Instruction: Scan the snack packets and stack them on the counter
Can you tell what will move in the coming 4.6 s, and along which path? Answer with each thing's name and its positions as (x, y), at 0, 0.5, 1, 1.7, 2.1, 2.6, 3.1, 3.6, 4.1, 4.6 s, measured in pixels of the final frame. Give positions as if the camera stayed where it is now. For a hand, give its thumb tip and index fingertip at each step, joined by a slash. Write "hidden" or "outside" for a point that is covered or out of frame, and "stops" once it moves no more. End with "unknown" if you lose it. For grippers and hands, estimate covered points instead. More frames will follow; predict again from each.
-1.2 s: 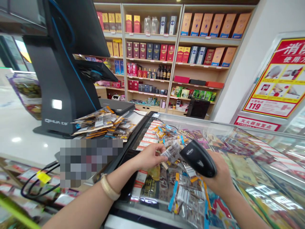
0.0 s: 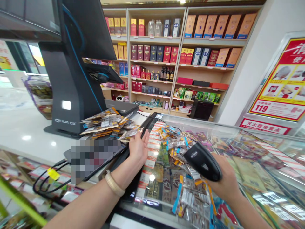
blue-edged snack packet: (178, 143) (178, 143) (178, 143) (169, 133) (168, 133) (167, 140) (166, 142) (169, 144) (135, 131) (124, 135)
left hand: (141, 131)/(139, 132) (134, 134)/(138, 131) (169, 144)/(170, 144) (169, 145)/(166, 138) (169, 143)/(166, 137) (159, 134)/(156, 138) (167, 145)/(164, 143) (167, 149)/(164, 149) (138, 131)/(136, 128) (133, 134)/(135, 128)

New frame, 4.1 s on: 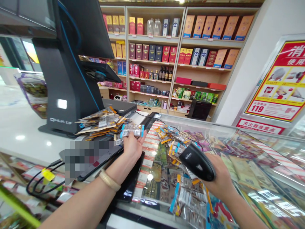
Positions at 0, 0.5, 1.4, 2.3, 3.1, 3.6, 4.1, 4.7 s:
blue-edged snack packet: (132, 131) (121, 135) (117, 138) stops
orange-edged snack packet: (175, 150) (175, 150) (175, 151) (170, 136) (127, 130) (125, 127) (133, 132) (133, 132)
left hand: (136, 131)/(134, 128) (131, 133)/(133, 128) (170, 150)/(167, 152) (166, 144)/(164, 138) (131, 131)/(134, 127) (123, 127)/(126, 126) unknown

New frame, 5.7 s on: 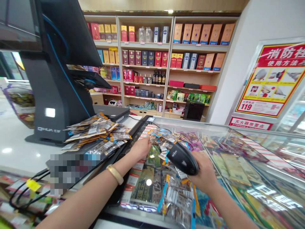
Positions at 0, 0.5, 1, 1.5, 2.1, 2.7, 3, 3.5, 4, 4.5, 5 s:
orange-edged snack packet: (153, 139) (147, 135) (147, 138) (147, 139) (104, 127) (106, 138) stops
blue-edged snack packet: hidden hidden hidden hidden hidden (169, 157) (170, 159) (164, 154) (155, 151) (156, 149) (113, 124)
left hand: (149, 144)/(150, 141) (148, 141)/(146, 140) (148, 145)/(145, 148) (148, 144)/(147, 147) (113, 135)/(114, 123) (130, 137)/(134, 127) (159, 164)/(168, 157) (159, 154)/(158, 149) (153, 159)/(154, 152) (154, 158)/(156, 153) (124, 126)/(121, 124)

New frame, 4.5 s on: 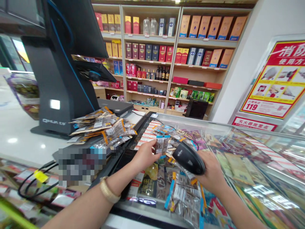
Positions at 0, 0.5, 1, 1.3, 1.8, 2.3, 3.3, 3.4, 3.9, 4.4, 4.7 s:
black barcode scanner: (189, 158) (190, 158) (194, 155) (194, 155) (201, 154) (193, 156) (193, 157) (193, 159) (196, 155) stops
blue-edged snack packet: (162, 146) (119, 118) hidden hidden hidden hidden hidden hidden hidden hidden hidden
blue-edged snack packet: (184, 202) (184, 202) (184, 202) (187, 200) (163, 142) (162, 138) (122, 112) (110, 117) stops
left hand: (160, 154)/(161, 149) (130, 120)/(127, 118) (155, 141)/(156, 139) (178, 214)/(184, 185) (168, 156)/(165, 151) (164, 151)/(164, 146) (128, 118)/(126, 116) (125, 118)/(122, 115) (163, 155)/(168, 149) (166, 156)/(170, 152) (168, 154)/(169, 156)
right hand: (192, 164)/(190, 159) (194, 164)/(192, 159) (196, 162)/(195, 158) (195, 162)/(195, 157) (200, 161)/(200, 156) (196, 164)/(194, 161) (195, 164)/(193, 158) (195, 164)/(193, 159) (198, 162)/(197, 157) stops

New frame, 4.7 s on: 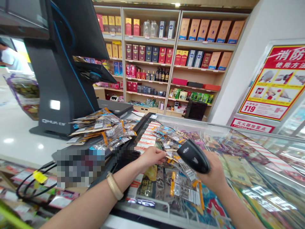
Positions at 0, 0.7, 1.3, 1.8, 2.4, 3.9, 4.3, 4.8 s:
black barcode scanner: (193, 156) (193, 156) (195, 153) (205, 145) (206, 142) (198, 151) (196, 154) (193, 157)
beige-edged snack packet: (172, 156) (162, 139) (147, 135) hidden hidden hidden hidden hidden
orange-edged snack packet: hidden hidden hidden hidden hidden (160, 148) (163, 133) (166, 128)
left hand: (167, 155)/(168, 157) (154, 139)/(151, 140) (139, 134)/(141, 132) (161, 127)/(162, 123) unknown
right hand: (195, 163)/(195, 159) (195, 162)/(194, 157) (196, 160)/(197, 155) (206, 153)/(207, 149) (209, 150)/(209, 146) (200, 157)/(200, 155) (198, 160)/(196, 155) (197, 162)/(194, 158)

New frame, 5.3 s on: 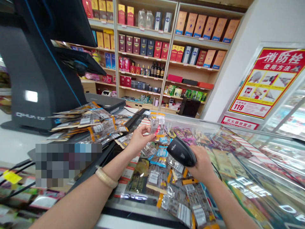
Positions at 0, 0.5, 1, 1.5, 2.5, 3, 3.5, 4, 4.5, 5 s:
black barcode scanner: (182, 152) (184, 150) (184, 149) (184, 151) (183, 151) (184, 149) (184, 149) (184, 149) (183, 148) (187, 145)
orange-edged snack packet: (157, 125) (124, 125) (127, 130) (127, 130) hidden hidden hidden hidden hidden hidden
blue-edged snack packet: (149, 150) (149, 150) (148, 147) (152, 133) (125, 125) (127, 131) (127, 131) (127, 131) (127, 131) hidden
blue-edged snack packet: (160, 156) (160, 156) (160, 156) (160, 156) (160, 156) (160, 156) (162, 145) (161, 136) (161, 135) (133, 128)
left hand: (157, 135)/(148, 133) (123, 129)/(124, 121) (148, 153)/(142, 142) (150, 132)/(145, 128) (127, 129)/(127, 120) (147, 137)/(149, 129) (159, 151)/(162, 149) (158, 133)/(153, 139) (158, 133)/(153, 138) (131, 131)/(133, 127)
right hand: (185, 158)/(184, 155) (186, 157)/(186, 153) (187, 157)/(186, 152) (185, 156)/(186, 153) (186, 157)/(185, 152) (188, 157)/(186, 151) (187, 156)/(186, 150) (186, 156)/(185, 150) (185, 155)/(185, 149) (190, 153)/(189, 150)

